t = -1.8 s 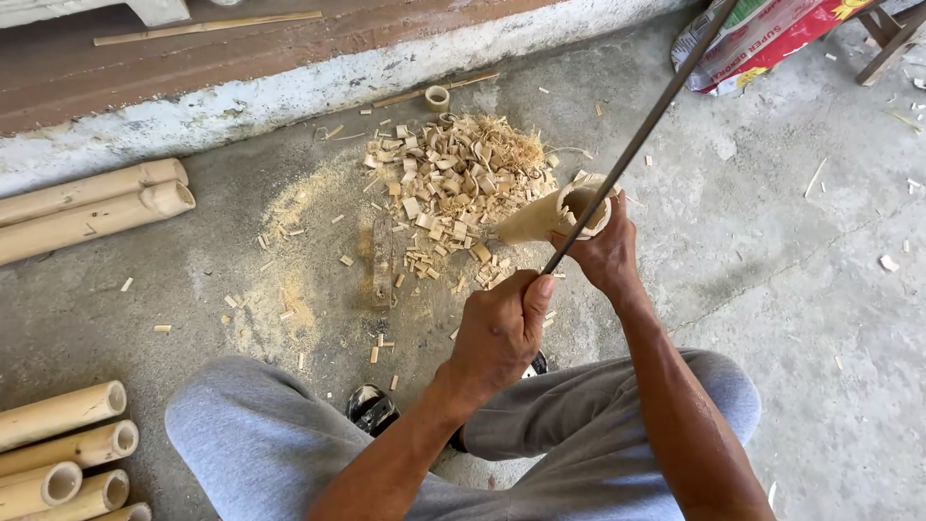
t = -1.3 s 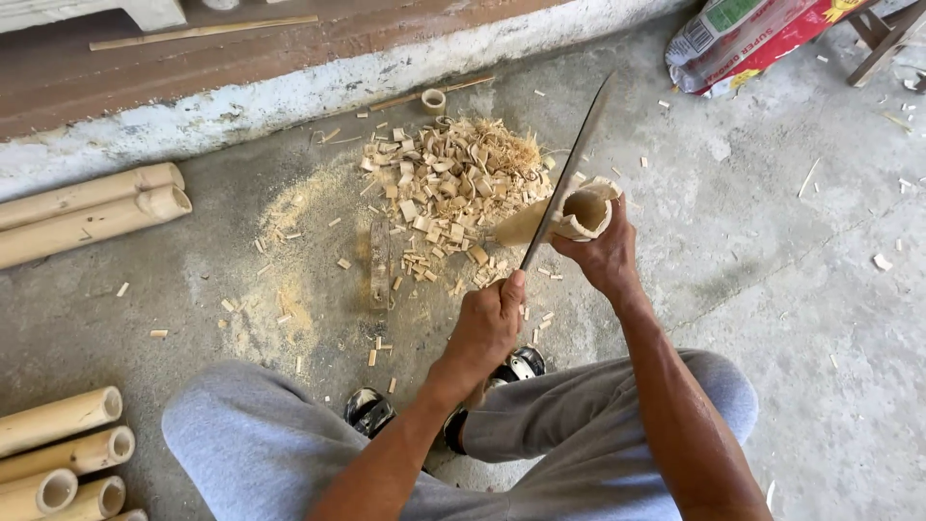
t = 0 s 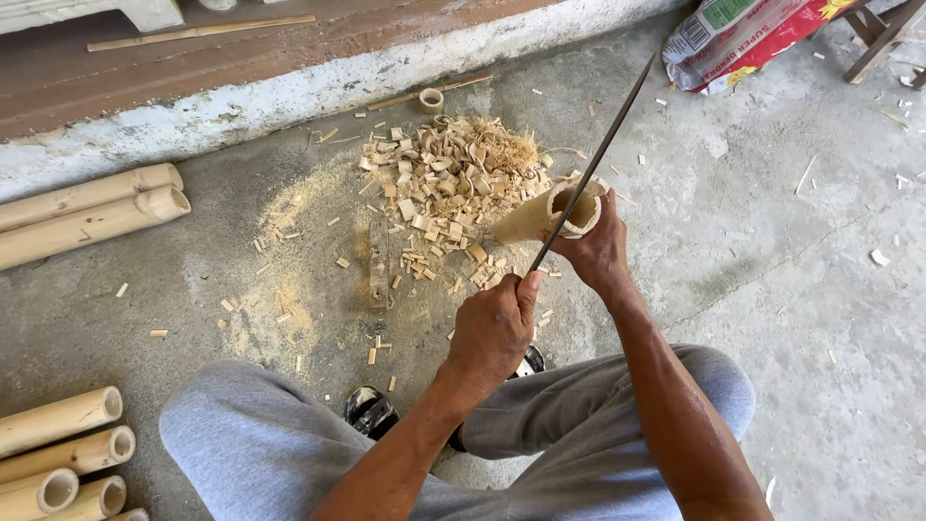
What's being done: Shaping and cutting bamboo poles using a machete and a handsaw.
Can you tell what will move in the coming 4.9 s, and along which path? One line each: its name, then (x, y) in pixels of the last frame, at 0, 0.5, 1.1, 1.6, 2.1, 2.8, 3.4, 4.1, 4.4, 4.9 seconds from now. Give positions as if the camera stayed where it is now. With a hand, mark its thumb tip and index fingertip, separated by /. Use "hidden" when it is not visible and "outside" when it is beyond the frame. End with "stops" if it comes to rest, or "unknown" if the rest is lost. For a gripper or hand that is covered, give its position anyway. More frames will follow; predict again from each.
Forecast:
machete: (563, 220) (557, 222) (550, 225) (542, 212) (523, 232) (557, 229) (544, 227) (555, 254) (520, 231) (566, 217)
bamboo pole with notched end: (538, 217) (538, 217) (519, 225) (519, 225) (519, 225) (537, 224) (557, 215) (553, 221) (561, 216) (539, 223)
left hand: (534, 280)/(525, 308) (537, 279)/(524, 308) (531, 275)/(518, 304) (524, 263)/(513, 298) (505, 271)/(496, 309) (548, 293)/(549, 320) (531, 297)/(544, 328) (543, 299)/(550, 335) (509, 308)/(513, 338) (531, 279)/(525, 306)
right hand: (538, 235)/(575, 190) (536, 235)/(570, 192) (619, 191)/(641, 147) unknown

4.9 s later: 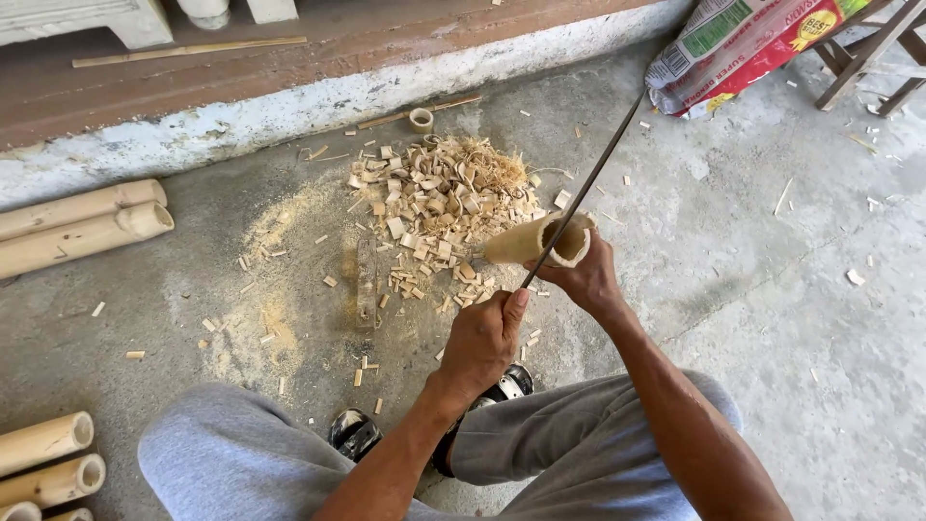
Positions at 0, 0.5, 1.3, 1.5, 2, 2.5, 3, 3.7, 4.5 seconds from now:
machete: (557, 236) (565, 225) (568, 219) (554, 229) (537, 268) (464, 285) (521, 282) (541, 283) (409, 300)
bamboo pole with notched end: (531, 242) (530, 243) (524, 235) (525, 245) (528, 248) (533, 244) (548, 241) (546, 236) (566, 228)
left hand: (523, 296)/(516, 324) (528, 290)/(519, 314) (524, 298)/(519, 315) (517, 299)/(511, 322) (511, 325)/(501, 352) (443, 342)/(476, 379) (488, 330)/(508, 374) (501, 353)/(502, 375) (402, 338)/(433, 365)
right hand: (528, 266)/(559, 220) (525, 273)/(552, 226) (522, 271)/(547, 228) (521, 274)/(548, 228) (526, 273)/(554, 226) (539, 266)/(566, 218) (558, 260)/(583, 223) (552, 256)/(581, 217) (565, 245)/(593, 215)

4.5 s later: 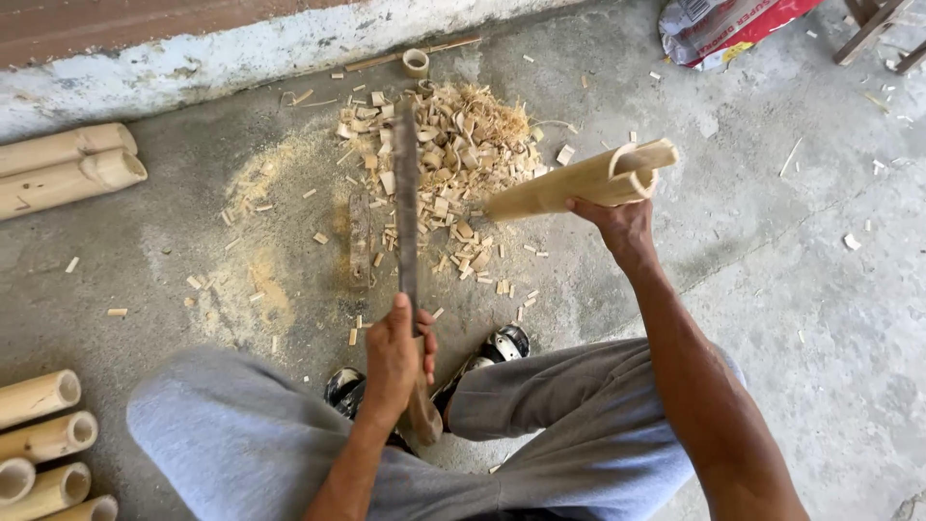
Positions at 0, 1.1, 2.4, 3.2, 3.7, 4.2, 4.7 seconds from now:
machete: (408, 260) (508, 258) (486, 228) (235, 129) outside outside outside
bamboo pole with notched end: (576, 185) (690, 202) (703, 360) (714, 361) hidden hidden hidden
left hand: (401, 300)/(433, 327) (471, 325)/(455, 323) (414, 340)/(393, 345) (163, 289)/(146, 304) (173, 451)/(158, 470) (186, 481)/(176, 495) (144, 403)/(139, 409)
right hand: (572, 204)/(602, 172) (745, 136)/(792, 151) (629, 375)/(656, 401) (666, 360)/(702, 382) unknown

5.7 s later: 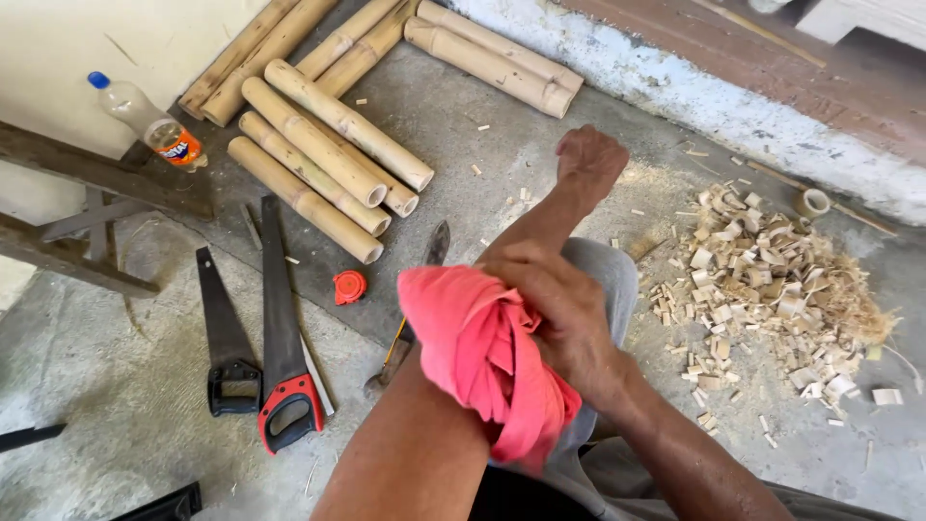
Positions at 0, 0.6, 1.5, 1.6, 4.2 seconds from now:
red cloth: (489, 355) (681, 152) outside outside (635, 303)
left hand: (585, 174)/(593, 172) (723, 148)/(710, 121) outside/(730, 517) (704, 484)/(736, 442) (559, 345)/(584, 326)
right hand: (477, 318)/(483, 270) (815, 103)/(801, 84) (739, 191)/(732, 190) (729, 193)/(725, 191) (758, 231)/(722, 229)

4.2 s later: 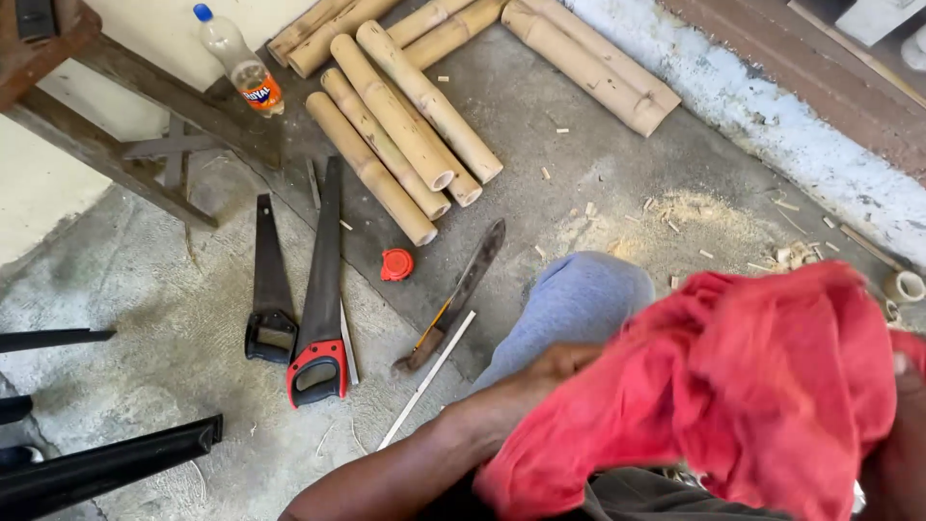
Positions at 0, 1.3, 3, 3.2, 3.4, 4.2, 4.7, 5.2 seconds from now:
plain bamboo pole: (579, 67) (579, 67) (608, 58) (589, 85) (589, 85) (544, 113) (536, 127) (550, 150)
plain bamboo pole: (600, 48) (600, 48) (600, 48) (600, 48) (626, 37) (580, 62) (587, 172) (742, 232)
left hand: (636, 410)/(662, 393) (516, 305)/(521, 302) (471, 233)/(469, 235) (549, 214)/(535, 196) (555, 245)/(546, 217) (539, 223)/(514, 203) (560, 213)/(514, 187) (614, 216)/(628, 176)
right hand: (891, 347)/(841, 328) (923, 479)/outside (604, 187)/(626, 169) (602, 187)/(613, 189) (646, 131)/(674, 106) (604, 171)/(623, 141) (580, 294)/(606, 264) (758, 384)/(767, 339)

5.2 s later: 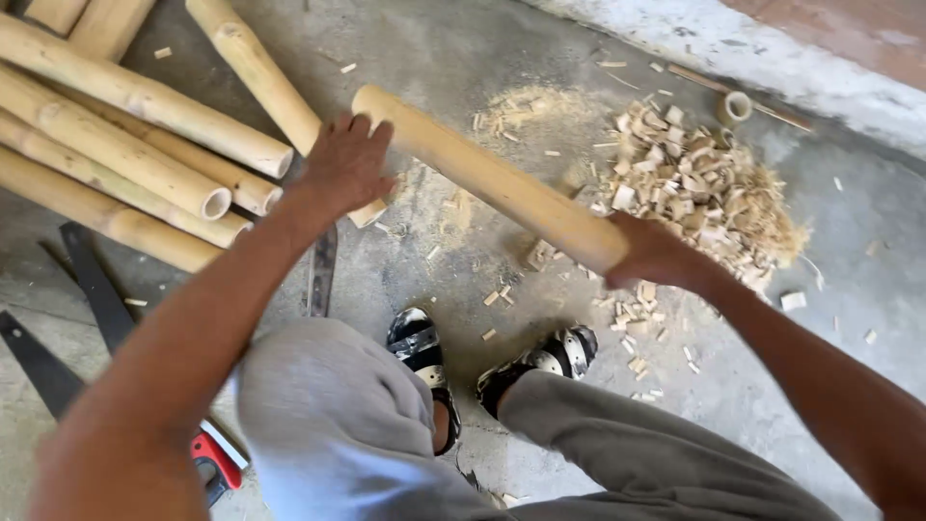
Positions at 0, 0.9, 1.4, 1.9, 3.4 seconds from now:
plain bamboo pole: (489, 177) (621, 264) (615, 262) (628, 242) (587, 242)
yellow pencil: (306, 363) (306, 363) (306, 363) (306, 363) (316, 343)
left hand: (394, 184)/(383, 129) (584, 248)/(610, 231) (390, 159)/(366, 138) (294, 410)/(294, 416) (325, 376)/(308, 376)
right hand: (605, 288)/(600, 230) (675, 358)/(696, 319) (671, 336)/(695, 298) (697, 285)/(714, 253) (646, 316)/(658, 294)

